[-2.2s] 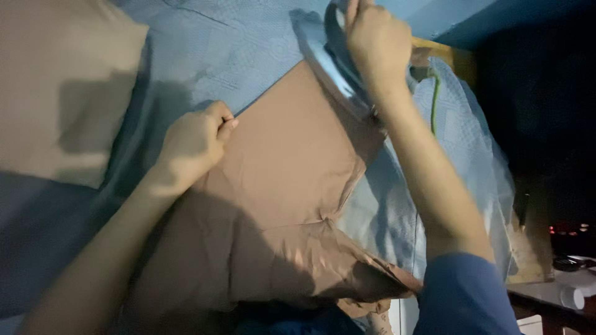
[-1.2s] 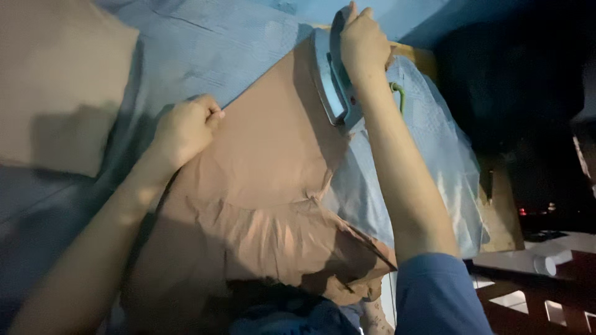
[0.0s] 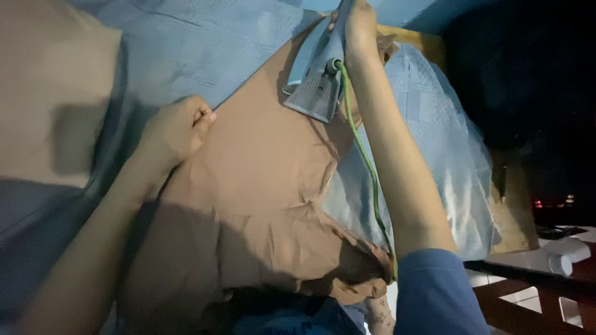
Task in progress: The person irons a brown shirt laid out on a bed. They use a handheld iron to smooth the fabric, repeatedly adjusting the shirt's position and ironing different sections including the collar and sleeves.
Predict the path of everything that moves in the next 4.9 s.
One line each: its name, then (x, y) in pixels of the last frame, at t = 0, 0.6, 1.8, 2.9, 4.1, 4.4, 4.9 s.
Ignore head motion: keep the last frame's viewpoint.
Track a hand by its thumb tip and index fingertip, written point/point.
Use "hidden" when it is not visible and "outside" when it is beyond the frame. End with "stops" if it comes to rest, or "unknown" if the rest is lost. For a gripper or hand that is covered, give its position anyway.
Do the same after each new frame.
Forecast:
blue clothes iron with green cord: (319, 67) (288, 85) (344, 96) (342, 135) (345, 153) (323, 153) (311, 152)
right hand: outside/(341, 8) (335, 8)/(314, 26) (386, 29)/(377, 39) (377, 76)/(372, 87) (335, 131)/(334, 105) (334, 153)/(310, 131) (315, 144)/(314, 122)

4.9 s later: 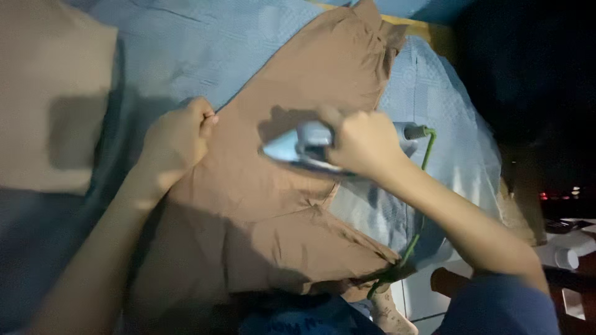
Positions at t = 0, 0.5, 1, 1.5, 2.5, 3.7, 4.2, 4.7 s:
blue clothes iron with green cord: (321, 149) (374, 56) (380, 58) (388, 80) (346, 41) hidden (338, 32) (345, 29)
brown shirt: (259, 194) (263, 189) (264, 190) (261, 190) (267, 188) (267, 190) (268, 191) (272, 189)
right hand: (326, 140)/(324, 116) outside outside (390, 22)/(412, 22) outside unknown

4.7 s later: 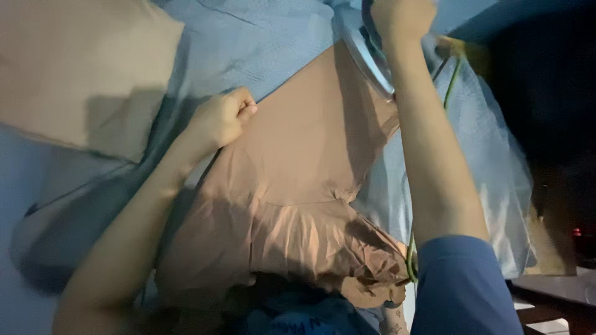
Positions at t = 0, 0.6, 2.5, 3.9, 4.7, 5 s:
blue clothes iron with green cord: (372, 51) (420, 95) (376, 62) (333, 65) (367, 93) (352, 106)
brown shirt: (291, 181) (289, 184) (291, 135) (290, 182) stops
right hand: outside/(397, 2) (433, 43)/(449, 51) (373, 37)/(377, 15) (333, 35)/(334, 16) (373, 79)/(365, 53) (356, 98)/(352, 79)

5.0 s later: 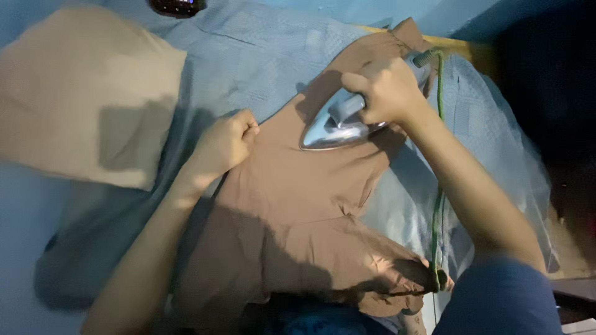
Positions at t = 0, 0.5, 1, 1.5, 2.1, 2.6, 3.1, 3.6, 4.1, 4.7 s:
blue clothes iron with green cord: (352, 114) (363, 56) (387, 91) (410, 76) (392, 105) (384, 102) (370, 120) (367, 129) (359, 116) (320, 115)
right hand: (356, 104)/(350, 85) (367, 31)/(364, 10) (379, 41)/(408, 40) (413, 20)/(437, 26) (397, 91)/(409, 78) (389, 77)/(398, 77) (370, 104)/(386, 108) (367, 116)/(386, 123) (360, 98)/(372, 96) (311, 103)/(322, 102)

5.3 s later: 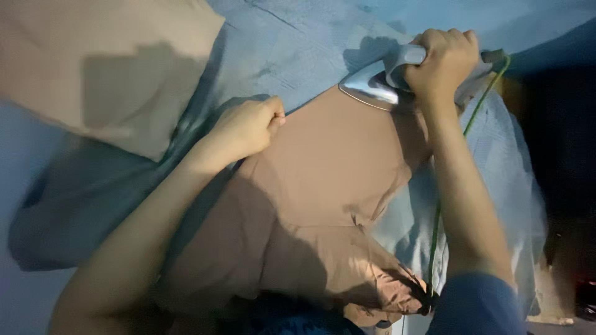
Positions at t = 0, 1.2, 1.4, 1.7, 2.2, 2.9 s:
blue clothes iron with green cord: (399, 76) (316, 139) (302, 147) (290, 166) (290, 164) (354, 199)
brown shirt: (305, 203) (293, 210) (287, 213) stops
right hand: (418, 52)/(417, 50) (313, 124)/(321, 119) (294, 140)/(305, 136) (279, 158)/(292, 158) (277, 152)/(289, 150) (355, 185)/(369, 191)

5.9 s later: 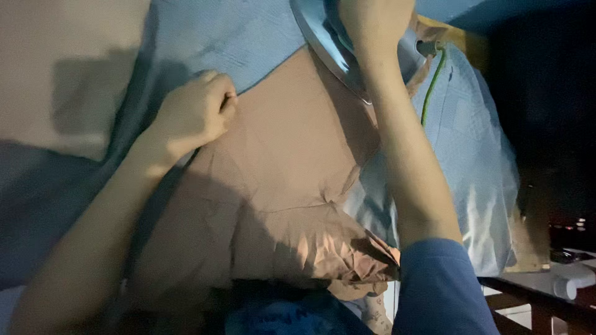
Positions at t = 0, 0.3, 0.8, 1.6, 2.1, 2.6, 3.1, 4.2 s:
blue clothes iron with green cord: hidden (341, 66) (330, 59) (309, 80) (308, 115) (309, 124) (288, 140) (248, 133)
brown shirt: (275, 184) (269, 183) (270, 179) (274, 179) (264, 184) (264, 183) (263, 185) (259, 181)
left hand: (232, 98)/(227, 97) (231, 99)/(227, 98) (230, 95)/(225, 92) (233, 97)/(226, 92) (227, 96)/(224, 92) (223, 96)/(222, 93) (223, 94)/(222, 92) (216, 86)/(220, 77)

